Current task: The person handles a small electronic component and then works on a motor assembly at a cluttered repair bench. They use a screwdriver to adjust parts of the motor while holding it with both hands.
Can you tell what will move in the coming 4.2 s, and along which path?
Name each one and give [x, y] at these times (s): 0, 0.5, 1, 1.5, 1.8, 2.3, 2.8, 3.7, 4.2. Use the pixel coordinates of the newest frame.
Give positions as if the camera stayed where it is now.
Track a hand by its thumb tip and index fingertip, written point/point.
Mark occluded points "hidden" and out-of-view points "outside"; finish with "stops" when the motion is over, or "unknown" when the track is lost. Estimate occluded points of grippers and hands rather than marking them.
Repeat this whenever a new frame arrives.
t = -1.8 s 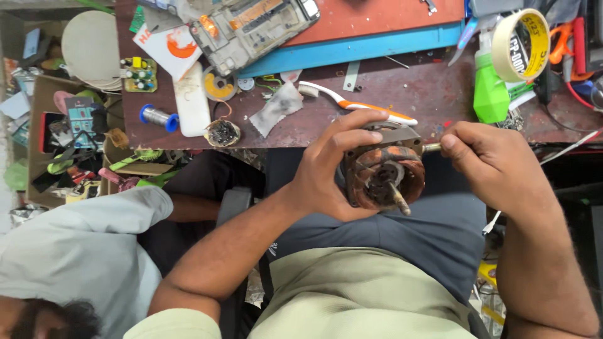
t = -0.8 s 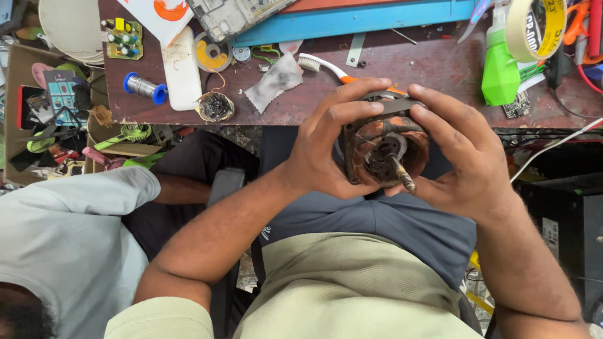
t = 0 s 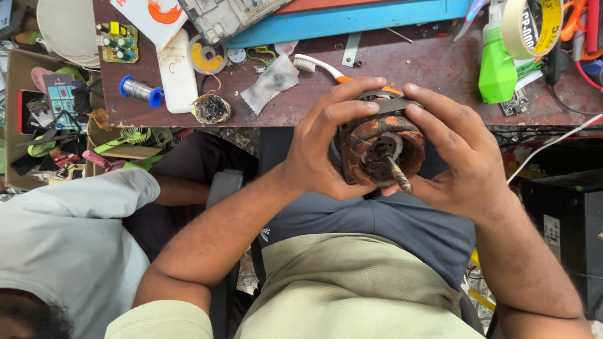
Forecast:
electric fan motor assembly with copper windings: [382, 145] [378, 138] [379, 137] [379, 132] [375, 138] [382, 141] stops
left hand: [388, 175]/[372, 110] [381, 170]/[370, 99] [380, 169]/[370, 101] [382, 164]/[373, 95] [382, 170]/[369, 98] [390, 177]/[372, 101] [394, 181]/[374, 101] stops
right hand: [383, 182]/[411, 107] [382, 181]/[406, 98] [385, 178]/[407, 99] [390, 171]/[411, 91] [385, 181]/[414, 98] [379, 187]/[473, 81] [380, 188]/[455, 82] [380, 188]/[449, 82] [380, 185]/[417, 99]

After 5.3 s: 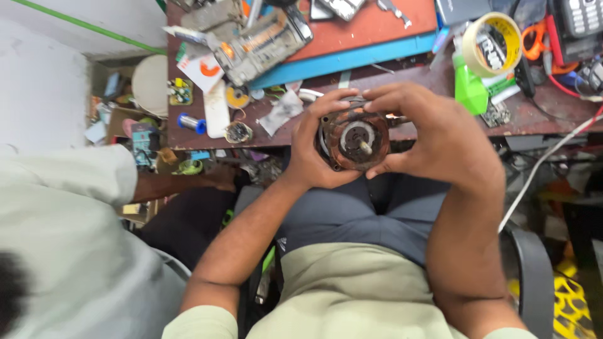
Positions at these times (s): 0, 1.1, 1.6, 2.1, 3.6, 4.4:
electric fan motor assembly with copper windings: [354, 139] [379, 140] [374, 138] [303, 92] [336, 106] [353, 122]
left hand: [367, 165]/[344, 104] [389, 173]/[357, 105] [391, 170]/[345, 105] [280, 108]/[298, 71] [358, 135]/[309, 89] [381, 155]/[336, 92]
right hand: [369, 173]/[373, 107] [393, 185]/[419, 107] [392, 179]/[413, 99] [405, 127]/[410, 117] [364, 134]/[377, 130] [387, 105]/[361, 72]

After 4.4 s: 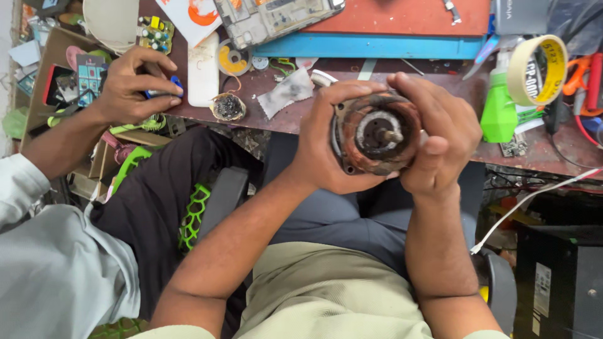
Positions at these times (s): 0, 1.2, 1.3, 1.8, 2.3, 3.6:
electric fan motor assembly with copper windings: [377, 133] [382, 133] [386, 134] [392, 134] [392, 157] [393, 156]
left hand: [393, 172]/[363, 91] [388, 178]/[367, 90] [391, 178]/[370, 92] [400, 175]/[377, 92] [400, 200]/[366, 98] [388, 186]/[390, 109]
right hand: [439, 132]/[400, 74] [439, 130]/[401, 83] [444, 133]/[404, 84] [451, 133]/[413, 81] [465, 184]/[423, 113] [365, 163]/[413, 120]

